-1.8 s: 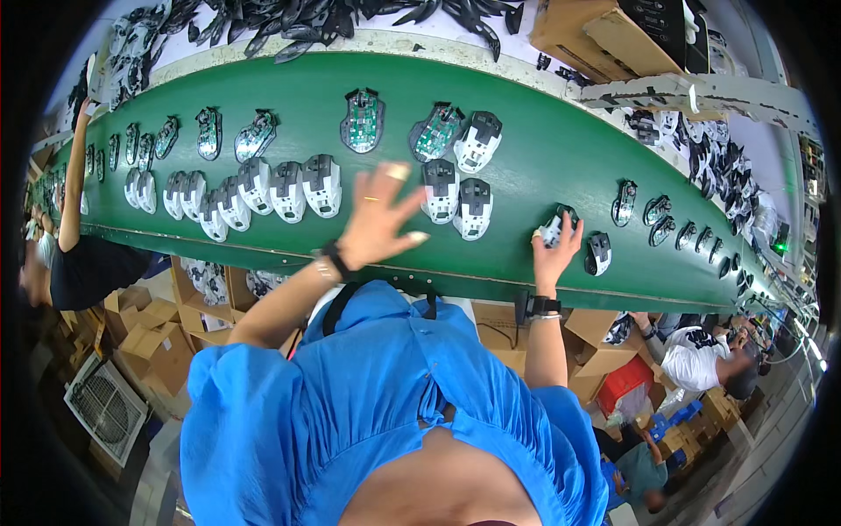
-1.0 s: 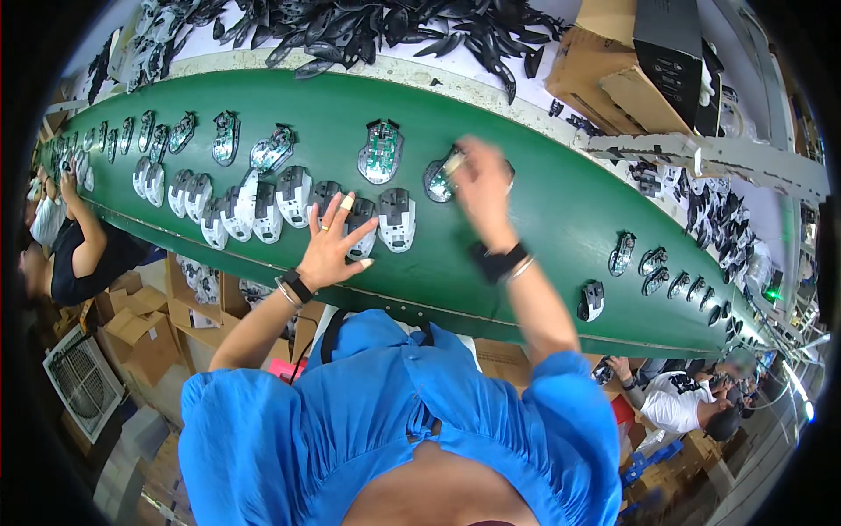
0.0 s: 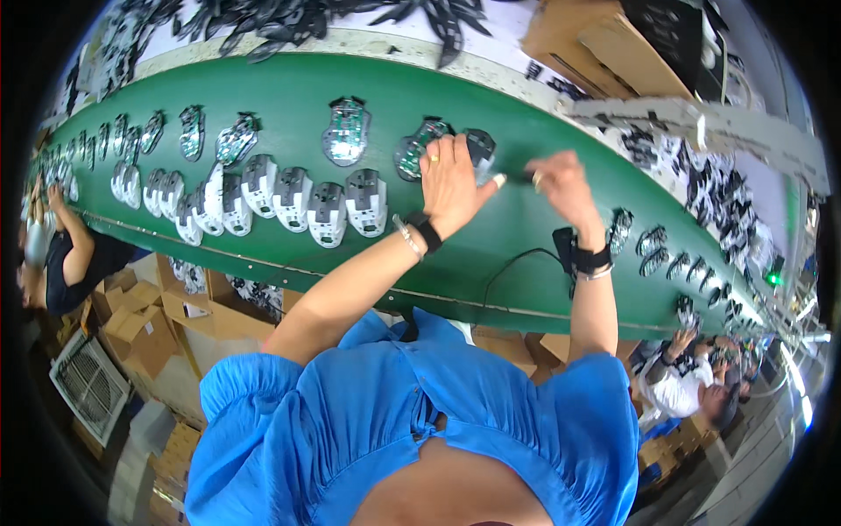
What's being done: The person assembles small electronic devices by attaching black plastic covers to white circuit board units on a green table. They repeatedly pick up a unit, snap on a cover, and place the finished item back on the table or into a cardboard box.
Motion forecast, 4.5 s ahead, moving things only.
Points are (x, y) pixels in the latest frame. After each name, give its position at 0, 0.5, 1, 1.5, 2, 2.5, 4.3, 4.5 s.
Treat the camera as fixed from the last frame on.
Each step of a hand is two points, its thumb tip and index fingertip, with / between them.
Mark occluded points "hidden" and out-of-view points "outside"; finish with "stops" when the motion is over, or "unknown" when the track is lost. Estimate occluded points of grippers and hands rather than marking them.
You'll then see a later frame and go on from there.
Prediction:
white and black mouse shell: (477, 154) (482, 172) (418, 204) (397, 235) (381, 253) (340, 373) (288, 254) (285, 267)
black plastic side cover: (520, 176) (511, 200) (448, 222) (435, 239) (414, 260) hidden (295, 269) (295, 282)
left hand: (492, 179)/(462, 137) (476, 193)/(471, 154) (419, 190)/(422, 171) (419, 290)/(408, 216) (396, 313)/(386, 228) (341, 401)/(360, 337) (267, 215)/(328, 194) (290, 266)/(316, 205)
right hand: (540, 177)/(528, 169) (508, 206)/(517, 207) (449, 231)/(458, 225) (440, 260)/(437, 237) (405, 287)/(413, 277) (352, 402)/(350, 325) (347, 280)/(300, 258) (347, 303)/(300, 283)

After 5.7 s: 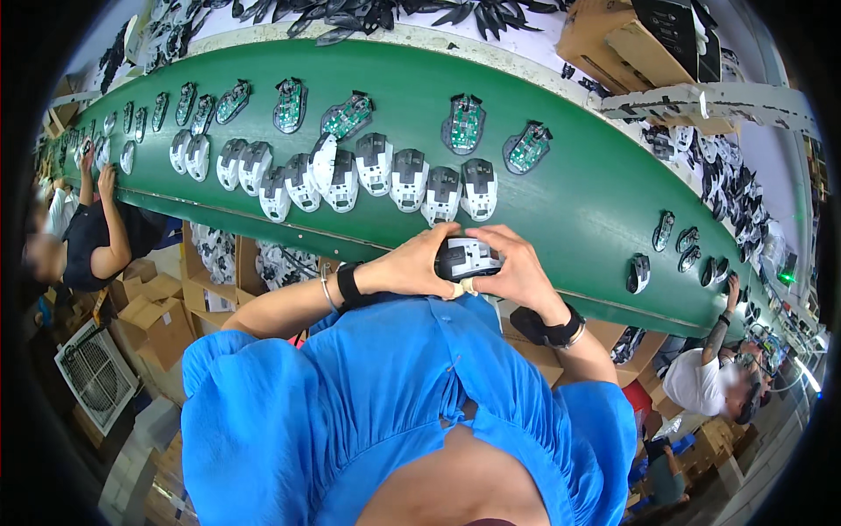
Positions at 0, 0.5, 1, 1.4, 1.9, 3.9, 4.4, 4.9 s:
white and black mouse shell: (478, 189) (478, 189) (478, 189) (491, 201) (475, 165) (419, 223) (377, 204) (344, 240)
white and black mouse shell: (467, 258) (490, 250) (625, 223) stops
black plastic side cover: hidden hidden hidden (517, 23) (542, 146) hidden (392, 191) hidden
left hand: (452, 289)/(460, 226) (465, 271)/(481, 224) (497, 222)/(507, 183) (490, 233)/(500, 190) (482, 167)/(473, 147) (445, 267)/(431, 194) (334, 205)/(388, 189) (353, 227)/(399, 218)
right hand: (476, 283)/(470, 230) (490, 270)/(495, 227) (572, 118)/(589, 107) (516, 28)/(517, 23) (551, 156)/(558, 120) (446, 243)/(421, 176) (391, 225)/(380, 173) (394, 282)/(352, 228)

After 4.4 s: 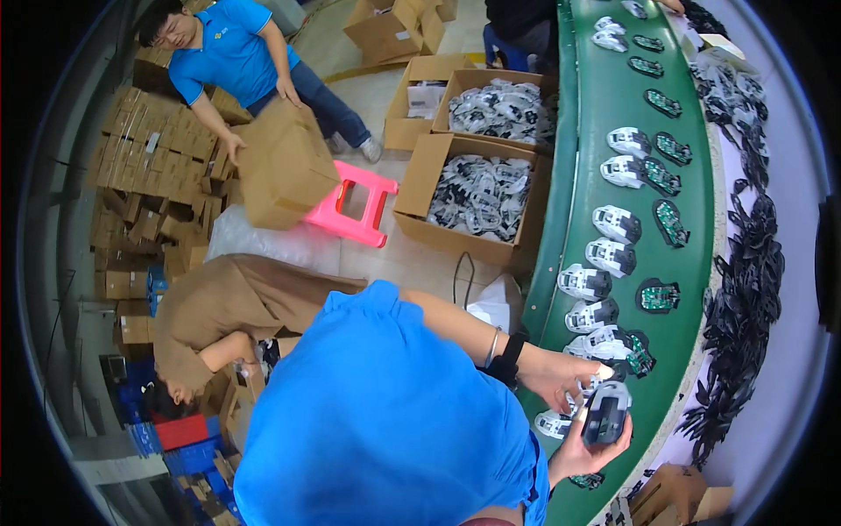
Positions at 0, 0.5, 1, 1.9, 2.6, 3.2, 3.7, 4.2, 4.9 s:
white and black mouse shell: (606, 413) (574, 386) (597, 381) (619, 366) (620, 435) (583, 466) (638, 425) (628, 431) (586, 449)
black plastic side cover: hidden hidden hidden hidden (655, 460) (619, 479) (627, 489) (628, 452) (591, 445)
left hand: (611, 378)/(602, 396) (587, 385)/(579, 403) (606, 394)/(610, 384) (612, 380)/(624, 364) (640, 434)/(637, 457) (567, 472)/(611, 469) (640, 440)/(647, 433) (643, 441)/(645, 430) (570, 450)/(599, 444)
right hand: (583, 412)/(624, 414) (553, 434)/(598, 404) (711, 376)/(720, 378) (708, 378)/(712, 380) (642, 474)/(649, 449) (609, 485)/(617, 482) (621, 487)/(636, 485) (616, 456)/(641, 467) (572, 472)/(601, 458)

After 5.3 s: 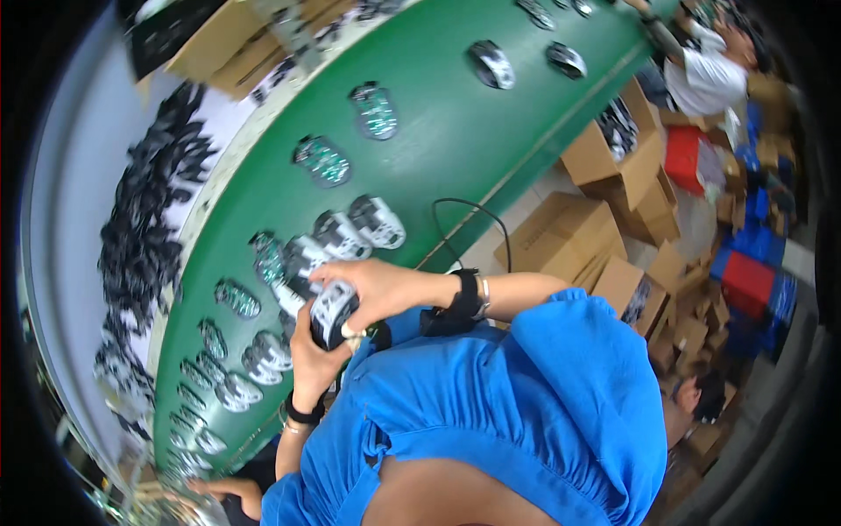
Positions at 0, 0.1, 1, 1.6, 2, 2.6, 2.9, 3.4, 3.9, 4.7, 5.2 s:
white and black mouse shell: (332, 312) (360, 324) (507, 66) stops
taped cardboard box: (495, 454) (495, 454) (495, 454) (495, 454) (495, 454) (493, 461) (491, 467) (490, 473) (492, 477) (498, 479) (487, 460)
left hand: (357, 338)/(320, 300) (374, 345)/(343, 306) (390, 228)/(392, 195) (380, 171)/(385, 136) (411, 172)/(398, 123) (556, 286)/(559, 270) (547, 428)/(555, 422) (511, 477)/(512, 483) (511, 478)/(512, 485) (508, 478)/(510, 485) outside
right hand: (352, 325)/(315, 283) (373, 337)/(344, 306) (433, 181)/(466, 157) (470, 370)/(477, 364) (488, 422)/(486, 418) (502, 453)/(497, 453) (508, 457)/(506, 457) (503, 470)/(504, 470) (491, 478)/(492, 477) (487, 479)/(489, 477) (475, 466)/(477, 466)

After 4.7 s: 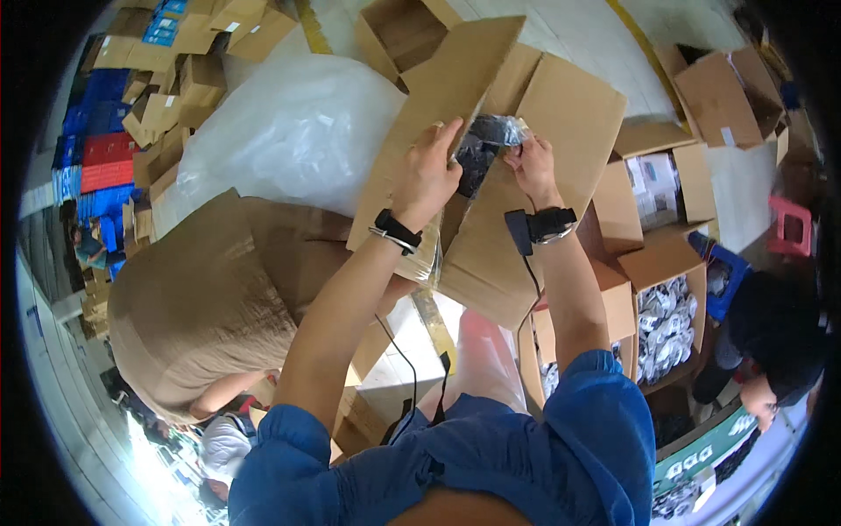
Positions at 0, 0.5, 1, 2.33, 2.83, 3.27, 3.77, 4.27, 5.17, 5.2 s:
white and black mouse shell: hidden hidden hidden outside outside outside outside outside (528, 513) (540, 496)
white and black mouse shell: hidden hidden hidden (466, 524) (459, 525) (474, 521) (452, 522) (446, 515) (547, 459) (550, 446)
left hand: (455, 162)/(459, 120) (170, 513)/(162, 500) outside unknown
right hand: (516, 129)/(510, 138) (528, 176)/(524, 165) (494, 182)/(492, 174) (413, 515)/(412, 525) (430, 510)/(431, 522) (415, 507)/(412, 518) (441, 518)/outside (422, 515)/outside (504, 514)/(523, 505) (521, 496)/(534, 487)

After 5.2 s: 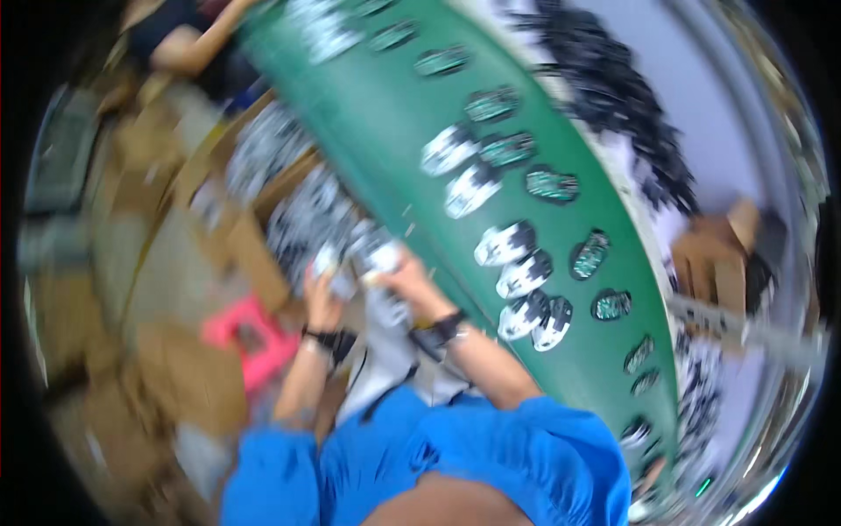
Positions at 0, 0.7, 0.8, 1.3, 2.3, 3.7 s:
white and black mouse shell: (552, 322) (552, 322) (552, 322) (555, 295) (443, 152) (572, 153)
white and black mouse shell: (523, 316) (523, 316) (523, 316) (529, 282) (427, 138) (427, 138)
white and black mouse shell: (524, 274) (524, 274) (524, 274) (521, 250) (407, 108) (407, 108)
white and black mouse shell: (505, 243) (505, 243) (505, 243) (493, 228) (364, 82) (375, 104)
white and black mouse shell: (472, 188) (472, 188) (472, 188) (479, 185) (360, 72) (360, 72)
white and black mouse shell: (448, 150) (448, 150) (448, 150) (455, 149) (353, 50) (353, 50)
black plastic side cover: hidden hidden hidden hidden (646, 187) (597, 169)
left hand: (331, 274)/(320, 258) (418, 243)/(417, 186) (478, 249)/(491, 190) (495, 234)/(495, 177) (371, 129)/(365, 100) (579, 129)/(582, 133)
right hand: (377, 290)/(380, 259) (449, 305)/(487, 279) (496, 323)/(544, 299) (501, 294)/(547, 282) (638, 201)/(648, 194) (589, 197)/(596, 188)

